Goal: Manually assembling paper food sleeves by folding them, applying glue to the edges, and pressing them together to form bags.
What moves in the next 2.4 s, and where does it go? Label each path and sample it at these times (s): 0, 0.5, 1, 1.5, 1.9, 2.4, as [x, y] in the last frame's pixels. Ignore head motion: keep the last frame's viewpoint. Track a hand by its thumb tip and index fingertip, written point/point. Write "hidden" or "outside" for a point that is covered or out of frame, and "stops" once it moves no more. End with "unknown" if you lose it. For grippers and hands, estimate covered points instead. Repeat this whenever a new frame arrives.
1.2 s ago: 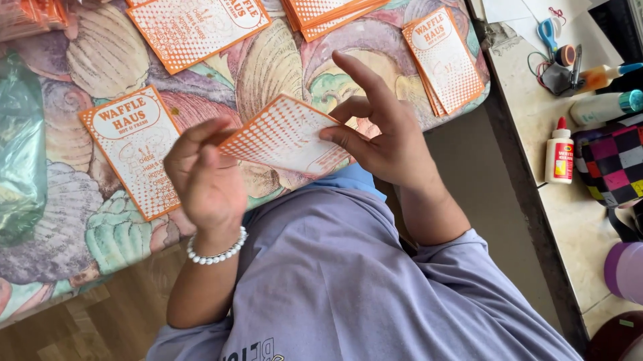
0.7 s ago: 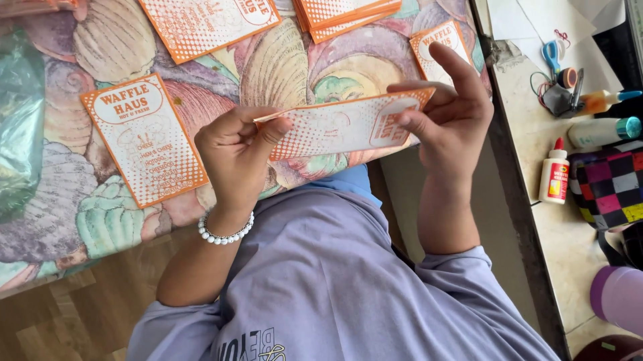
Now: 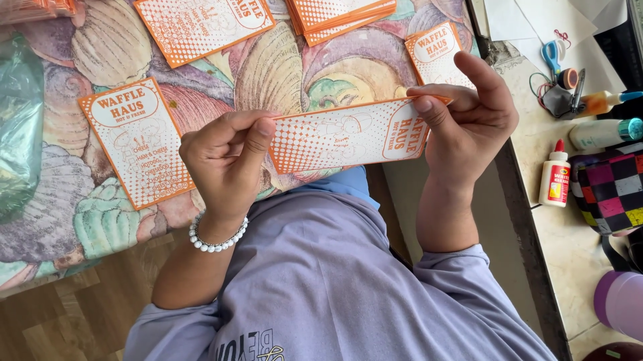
folded orange and white Waffle Haus paper sleeve: [350, 133] [333, 118] [311, 126] [348, 137] [446, 77] [452, 65]
orange and white Waffle Haus paper sheet: [138, 143] [138, 143] [138, 143] [138, 143] [138, 143] [154, 138]
left hand: [267, 118]/[271, 117] [267, 118]/[266, 87] [299, 156]/[291, 113] [329, 175]/[312, 140] [231, 197]/[209, 157] [193, 184]/[199, 166]
right hand: [417, 99]/[463, 58] [367, 73]/[367, 73] [312, 122]/[304, 94] [386, 152]/[410, 123] [462, 99]/[501, 48] [430, 105]/[451, 80]

